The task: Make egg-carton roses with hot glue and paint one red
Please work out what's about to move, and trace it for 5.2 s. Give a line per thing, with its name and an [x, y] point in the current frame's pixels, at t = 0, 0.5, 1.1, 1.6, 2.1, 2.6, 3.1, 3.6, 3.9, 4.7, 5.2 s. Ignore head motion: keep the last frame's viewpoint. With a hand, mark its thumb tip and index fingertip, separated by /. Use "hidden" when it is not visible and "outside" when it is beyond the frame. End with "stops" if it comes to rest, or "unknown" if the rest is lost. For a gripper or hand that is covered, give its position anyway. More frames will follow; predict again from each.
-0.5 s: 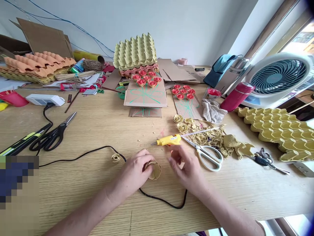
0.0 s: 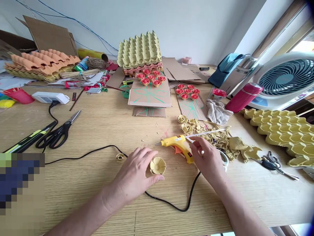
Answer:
yellow egg-carton petal cup: [158, 166] [156, 164] [161, 165] [160, 165] [159, 167] [157, 169] [154, 163] stops
small rolled egg-carton rosebud: [120, 158] [120, 158] [120, 158] [120, 158] [120, 158] [120, 158] [120, 158] [120, 158] [117, 158] [111, 158] [150, 149]
yellow hot glue gun: [178, 143] [176, 142] [177, 142] [177, 142] [177, 142] [177, 142] [177, 142] [185, 136] [190, 137] [184, 144] [188, 150]
left hand: [159, 173]/[159, 155] [157, 171]/[156, 155] [156, 164]/[163, 163] [158, 165]/[165, 163] [156, 169]/[167, 169] [151, 165]/[163, 164] [157, 171]/[158, 154] [157, 173]/[157, 153] [148, 160]/[148, 142] [118, 160]/[118, 155] [152, 150]/[152, 144]
right hand: [191, 145]/[188, 141] [177, 153]/[183, 145] [167, 169]/[166, 165] [166, 172]/[168, 170] [165, 174]/[166, 173] [178, 156]/[179, 151] [181, 150]/[184, 150] [191, 150]/[182, 147] [198, 156]/[183, 147] [193, 159]/[181, 155] [197, 158]/[180, 166]

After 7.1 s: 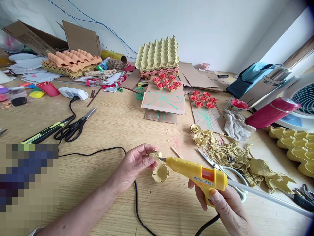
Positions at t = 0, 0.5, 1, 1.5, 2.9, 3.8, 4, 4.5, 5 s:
right hand: [209, 191]/[196, 201] [210, 192]/[193, 193] [210, 192]/[191, 189] [208, 193]/[192, 186] [206, 191]/[195, 190] [208, 192]/[193, 182] [208, 193]/[193, 183] [206, 194]/[194, 189] [207, 197]/[196, 187]

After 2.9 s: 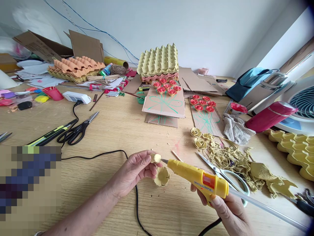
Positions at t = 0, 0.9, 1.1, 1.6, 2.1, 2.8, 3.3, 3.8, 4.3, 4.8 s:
small rolled egg-carton rosebud: [155, 158] [155, 160] [156, 160] [155, 160] [155, 160] [155, 159] [155, 160] [154, 159] [151, 154] [138, 143]
yellow hot glue gun: [203, 180] [203, 180] [203, 180] [202, 181] [202, 182] [202, 182] [201, 180] [201, 180] [204, 169] [202, 159]
left hand: [154, 157]/[161, 158] [153, 158]/[160, 157] [154, 159]/[160, 156] [155, 159]/[159, 153] [155, 159]/[158, 154] [155, 159]/[157, 155] [155, 161]/[158, 154] [153, 159]/[158, 152] [149, 154]/[152, 148] [135, 145]/[140, 140]
right hand: [207, 195]/[196, 194] [209, 195]/[194, 186] [208, 196]/[193, 186] [207, 198]/[195, 193] [208, 201]/[197, 191] [209, 201]/[198, 192] [207, 198]/[198, 190] [206, 197]/[197, 191] [213, 179]/[196, 181] [206, 169]/[198, 168]

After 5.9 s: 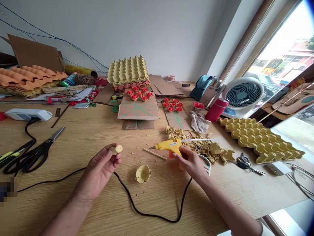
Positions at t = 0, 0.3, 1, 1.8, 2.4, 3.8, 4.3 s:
yellow egg-carton petal cup: [143, 174] [143, 174] [143, 174] [143, 174] [143, 173] [148, 178] [149, 180]
small rolled egg-carton rosebud: [117, 149] [115, 148] [101, 144] [135, 161] [144, 168] [149, 174] [148, 176]
yellow hot glue gun: [171, 146] [160, 148] [164, 149] stops
left hand: [115, 151]/[118, 145] [112, 150]/[116, 146] [99, 143]/[102, 142] [133, 161]/[134, 154] [144, 169]/[148, 155] [148, 188]/[150, 169] [149, 188]/[149, 172]
right hand: [172, 154]/[181, 160] [161, 154]/[164, 159] [165, 154]/[171, 161] [147, 165]/[143, 149] [160, 169]/[152, 161] [152, 177]/[142, 172] [150, 179]/[140, 176]

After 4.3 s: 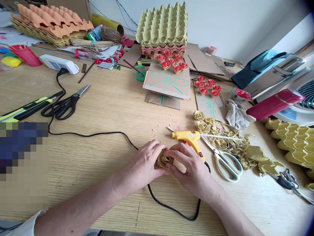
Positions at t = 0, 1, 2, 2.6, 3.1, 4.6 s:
left hand: [164, 168]/[168, 154] [164, 167]/[168, 154] [162, 168]/[171, 147] [165, 163]/[167, 152] [165, 164]/[167, 152] [164, 162]/[168, 149]
right hand: [169, 162]/[160, 156] [168, 162]/[160, 158] [177, 157]/[170, 150] [165, 160]/[163, 154] [165, 160]/[163, 156] [169, 156]/[162, 149]

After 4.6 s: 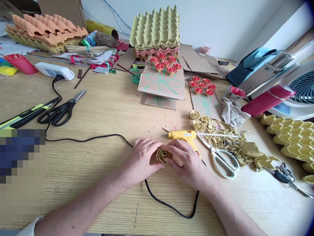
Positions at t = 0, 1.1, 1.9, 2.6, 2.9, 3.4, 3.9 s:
yellow egg-carton petal cup: [163, 156] [162, 157] [162, 157] [163, 156] [156, 150] [148, 140] [134, 127]
small rolled egg-carton rosebud: [164, 155] [164, 156] [163, 156] [163, 155] [156, 150] [148, 139] [134, 127]
left hand: [161, 163]/[165, 150] [163, 164]/[166, 150] [163, 167]/[164, 150] [163, 165]/[164, 149] [156, 160]/[158, 143] [148, 145]/[150, 134] [138, 131]/[136, 121]
right hand: [165, 156]/[158, 150] [164, 159]/[160, 156] [167, 158]/[159, 151] [171, 157]/[165, 148] [183, 150]/[176, 144] [189, 147]/[181, 142] [192, 145]/[183, 141]

